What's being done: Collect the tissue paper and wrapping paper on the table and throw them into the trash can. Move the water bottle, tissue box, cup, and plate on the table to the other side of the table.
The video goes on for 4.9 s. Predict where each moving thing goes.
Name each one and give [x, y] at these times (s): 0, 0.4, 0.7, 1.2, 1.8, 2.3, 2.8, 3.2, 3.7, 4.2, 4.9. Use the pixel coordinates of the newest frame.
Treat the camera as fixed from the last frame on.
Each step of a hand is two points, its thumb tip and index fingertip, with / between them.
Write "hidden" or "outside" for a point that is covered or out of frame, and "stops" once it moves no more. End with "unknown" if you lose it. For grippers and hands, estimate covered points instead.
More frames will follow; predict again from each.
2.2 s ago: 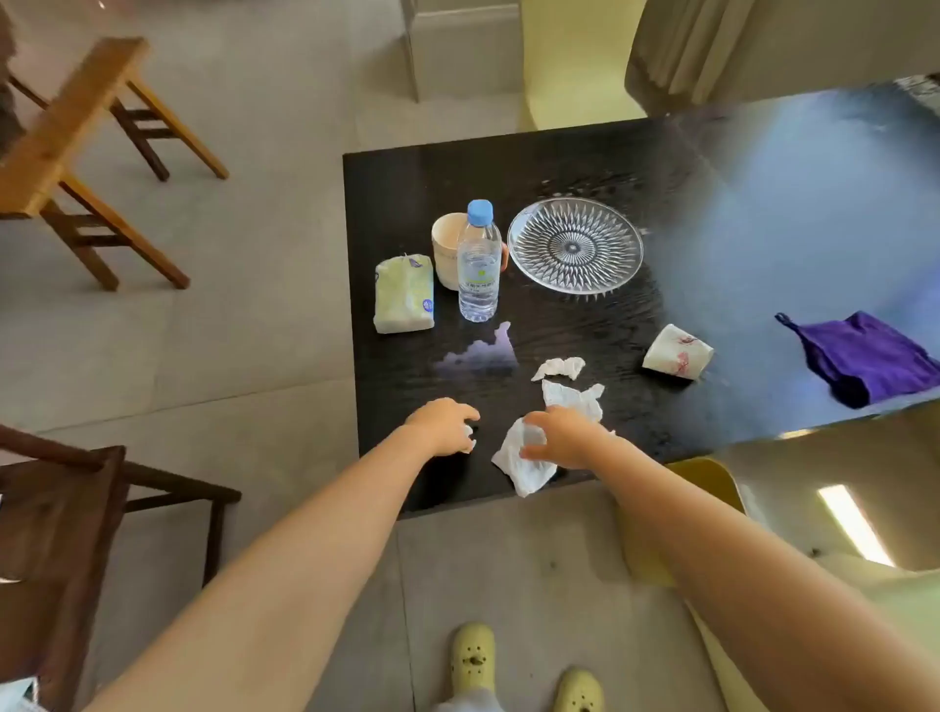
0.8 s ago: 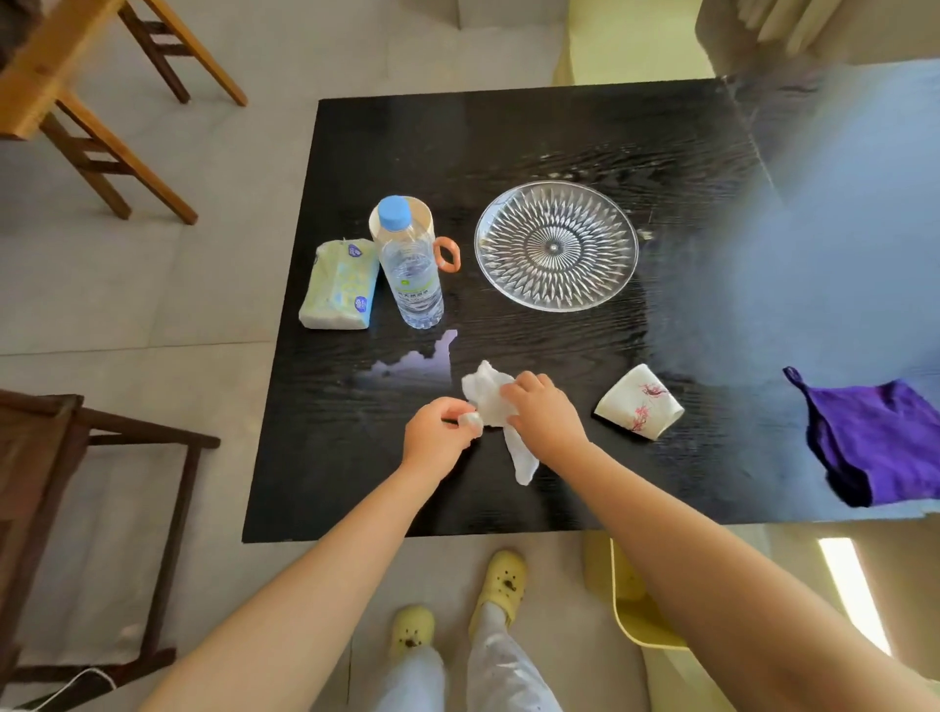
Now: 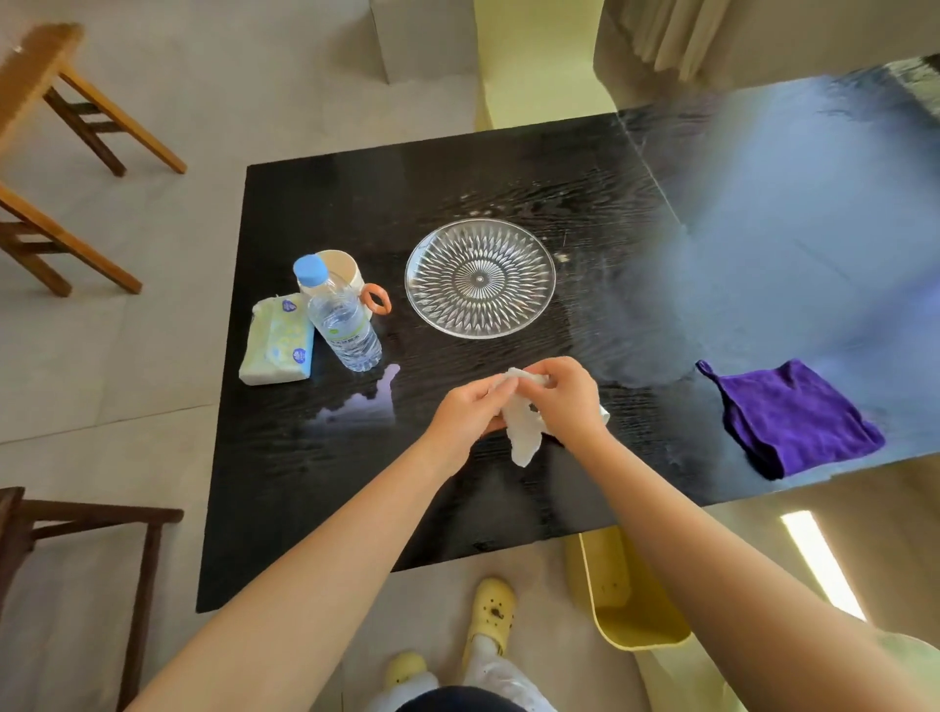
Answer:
crumpled white tissues: [523, 420] [547, 386] [535, 394] [566, 367] [647, 406] [740, 502] [686, 561] [632, 578] [611, 563] stops
white paper cup with red print: [602, 415] [602, 415] [561, 419] [608, 347] [702, 390] [768, 503] [706, 580] [645, 583] [616, 541] stops
left hand: [512, 382]/[523, 382] [542, 380]/[545, 371] [531, 384]/[533, 372] [568, 361]/[564, 345] [673, 394]/[677, 380] [770, 488]/[771, 462] [721, 498]/[715, 447] [715, 498]/[707, 447] [713, 498]/[707, 447] [714, 498]/[712, 446] [618, 415]/[601, 384]
right hand: [514, 373]/[520, 384] [592, 348]/[589, 382] [558, 426]/[590, 409] [604, 349]/[600, 362] [692, 380]/[695, 387] [779, 499]/[782, 487] [726, 566]/[731, 572] [654, 570]/[662, 581] [628, 578]/[651, 578] [696, 570]/[709, 557] [683, 423]/[691, 401]

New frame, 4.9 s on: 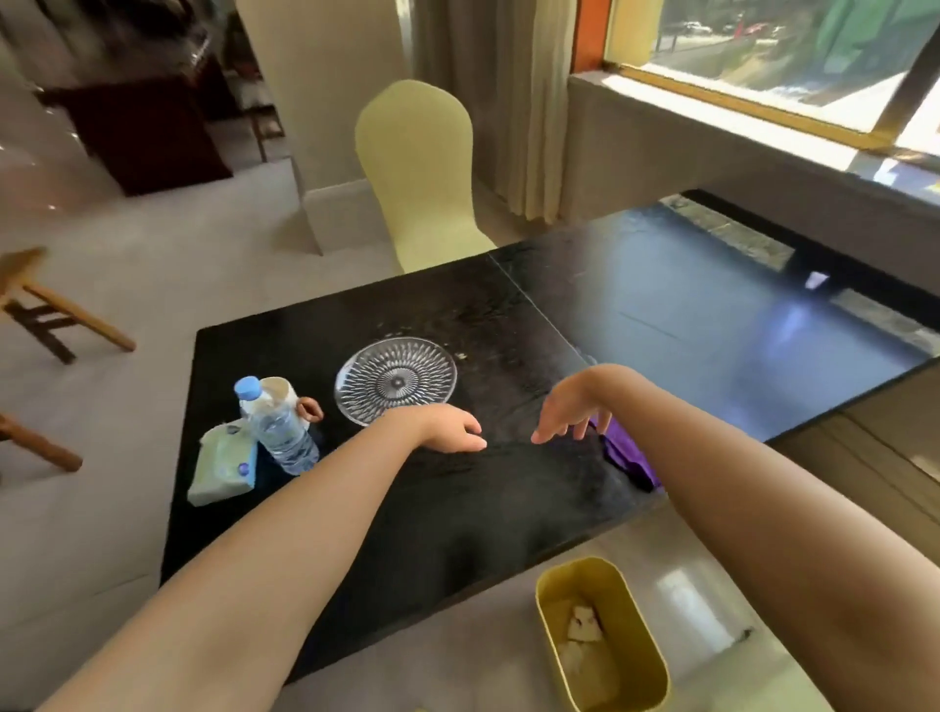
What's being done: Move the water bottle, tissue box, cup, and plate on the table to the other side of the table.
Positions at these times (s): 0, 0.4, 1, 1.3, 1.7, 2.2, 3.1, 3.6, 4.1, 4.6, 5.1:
clear water bottle with blue cap: [279, 429] [279, 429] [306, 436] [309, 436] [311, 401] [308, 336] [522, 277] [531, 296] stops
green soft tissue pack: [223, 462] [223, 462] [219, 449] [228, 451] [225, 449] [195, 372] [448, 275] [473, 291] [510, 299] [570, 329] [585, 337]
left hand: [484, 442]/[478, 428] [290, 460]/[292, 460] [226, 461]/[219, 444] [247, 467]/[228, 450] [208, 455]/[211, 464] [171, 374]/[174, 377] [430, 270]/[428, 273] [458, 289]/[454, 289] [497, 301]/[494, 297] [487, 364]/[465, 338] [445, 397]/[451, 365]
right hand: [531, 439]/[546, 429] [360, 420]/[381, 416] [258, 429]/[280, 390] [263, 427]/[278, 396] [263, 387]/[284, 363] [266, 320]/[289, 299] [513, 260]/[527, 251] [520, 284]/[541, 275] [519, 290]/[516, 296] [585, 325]/[592, 328] [601, 336]/[609, 350]

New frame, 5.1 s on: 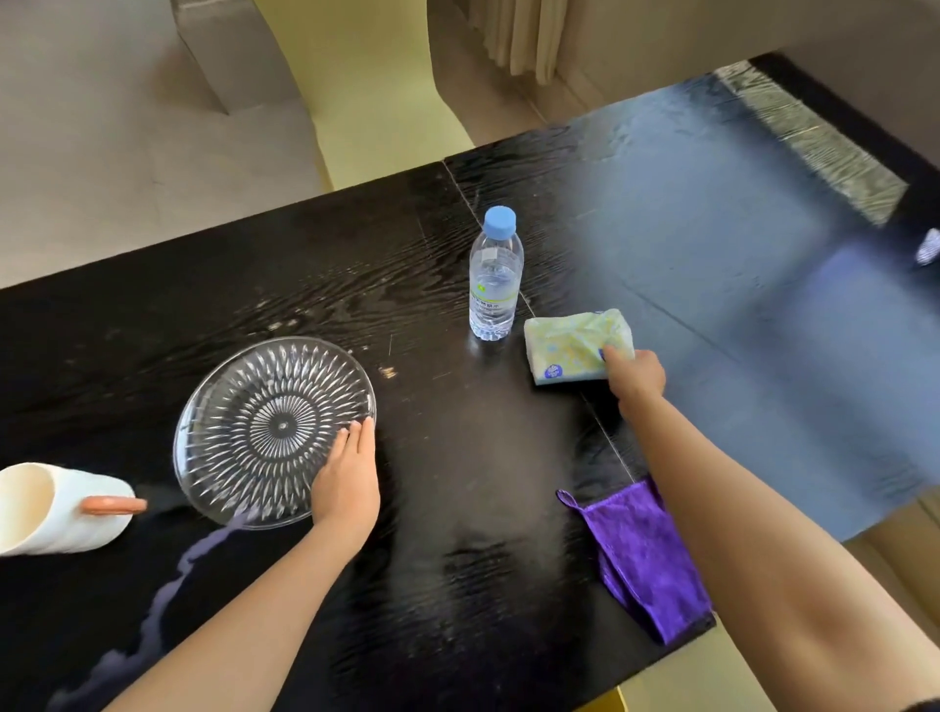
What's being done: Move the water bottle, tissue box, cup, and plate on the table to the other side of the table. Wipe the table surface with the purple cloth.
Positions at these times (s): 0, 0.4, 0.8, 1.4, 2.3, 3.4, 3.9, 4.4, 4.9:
cream mug with orange handle: [59, 509] [59, 509] [59, 509] [59, 509] [78, 489] [526, 430] [537, 398] [528, 392] [528, 392]
clear patterned glass plate: [276, 430] [275, 431] [273, 428] [249, 399] [279, 417] [729, 391] [723, 377] [705, 360] [705, 360]
purple cloth: [646, 555] [646, 555] [646, 555] [646, 555] [646, 555] [646, 555] [646, 555] [646, 555] [683, 538]
left hand: [350, 464]/[360, 404] [347, 465]/[356, 406] [331, 457]/[346, 427] [108, 504]/[34, 433] [78, 516]/[15, 442] [559, 451]/[508, 377] [570, 420]/[519, 350] [661, 545]/[665, 495] [682, 616]/[669, 574]
right hand: [604, 347]/[611, 361] [626, 372]/[634, 384] [350, 396]/[348, 430] [312, 379]/[296, 395] [342, 440]/[314, 463] [807, 459]/[793, 450] [773, 445]/[773, 438] [745, 486]/[744, 489] [746, 543]/[746, 529]

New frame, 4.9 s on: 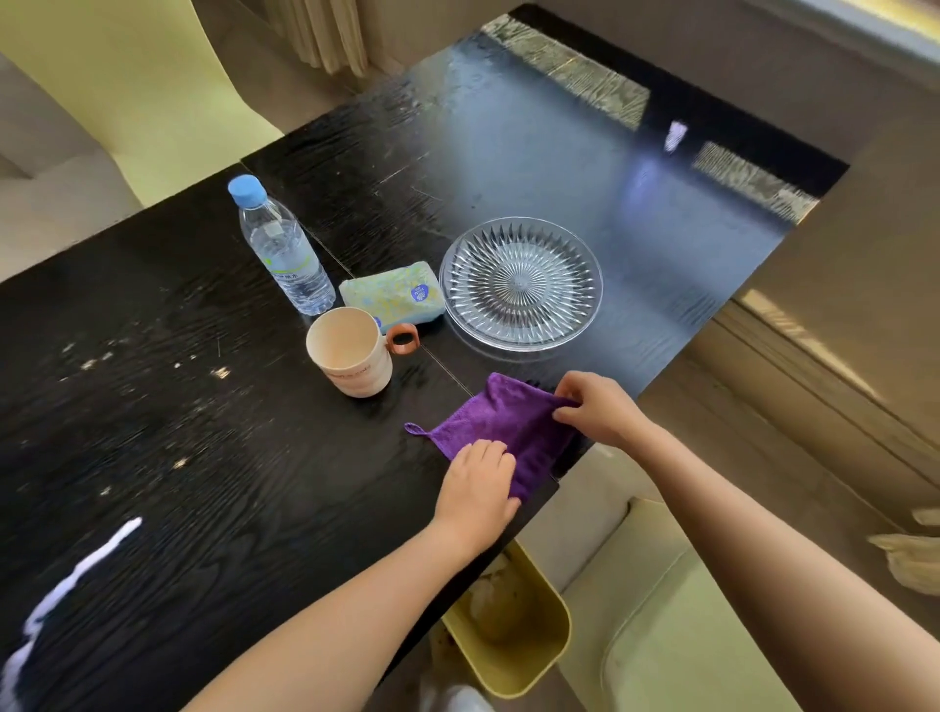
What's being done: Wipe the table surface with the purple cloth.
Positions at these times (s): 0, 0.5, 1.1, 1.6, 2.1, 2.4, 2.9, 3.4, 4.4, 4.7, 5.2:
purple cloth: [507, 426] [460, 420] [184, 495] outside outside outside outside outside [112, 517] [110, 519] outside
left hand: [519, 490]/[507, 461] [404, 418]/[416, 399] [74, 514]/[102, 482] outside outside outside outside outside outside outside outside
right hand: [556, 411]/[556, 401] [507, 334]/[511, 331] [253, 410]/[248, 393] outside outside outside outside outside [145, 516]/[156, 476] [136, 518]/[138, 480] [2, 661]/[14, 615]

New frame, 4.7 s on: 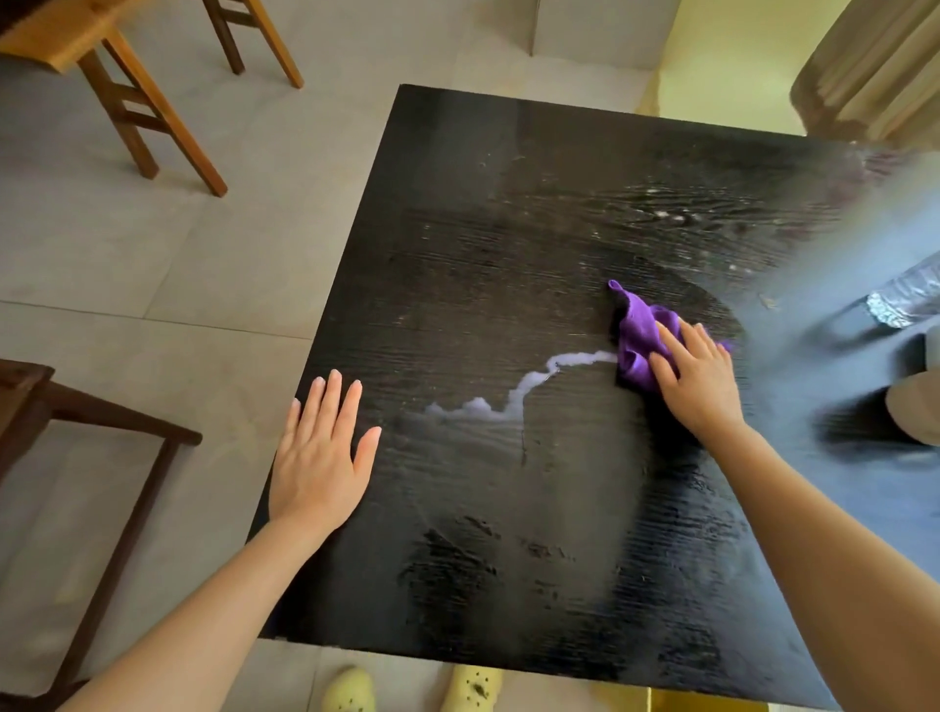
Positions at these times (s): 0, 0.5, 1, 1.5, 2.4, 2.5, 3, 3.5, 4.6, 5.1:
purple cloth: [652, 342] [548, 364] [444, 523] [401, 320] [398, 427] [403, 477] [646, 502] [455, 512] [750, 397] [669, 536]
left hand: [374, 428]/[346, 380] [373, 429]/[348, 382] [356, 465]/[331, 420] [348, 504]/[323, 459] [337, 528]/[311, 482] [330, 552]/[306, 505] [328, 582]/[308, 505] [340, 565]/[311, 504] [580, 627]/[534, 562] [579, 626]/[526, 568]
right hand: [653, 357]/[660, 329] [553, 374]/[551, 348] [432, 566]/[444, 504] [394, 340]/[403, 305] [398, 449]/[394, 409] [403, 508]/[405, 467] [638, 530]/[655, 490] [442, 533]/[457, 495] [753, 410]/[756, 378] [664, 565]/[666, 522]

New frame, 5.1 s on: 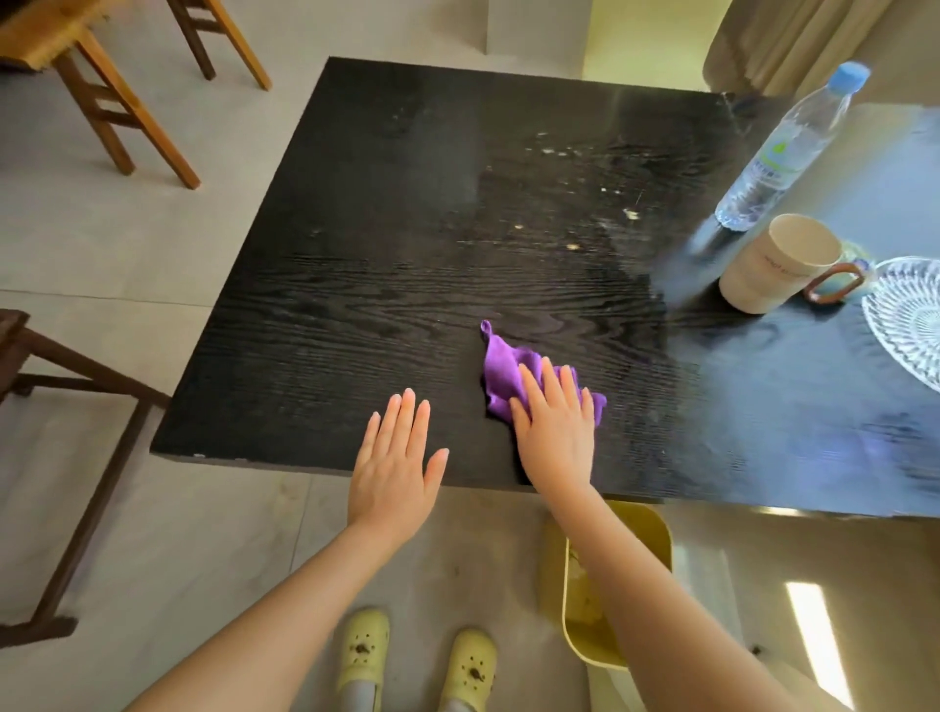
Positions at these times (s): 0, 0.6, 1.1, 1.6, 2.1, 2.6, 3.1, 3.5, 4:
purple cloth: [523, 380] [483, 397] [501, 439] [565, 369] outside outside outside outside outside
left hand: [439, 437]/[411, 414] [429, 423]/[416, 378] [468, 383]/[502, 362] [543, 350]/[554, 331] outside outside outside outside outside
right hand: [517, 400]/[524, 373] [467, 415]/[486, 378] [517, 429]/[539, 404] [632, 378]/[636, 361] outside outside outside outside outside

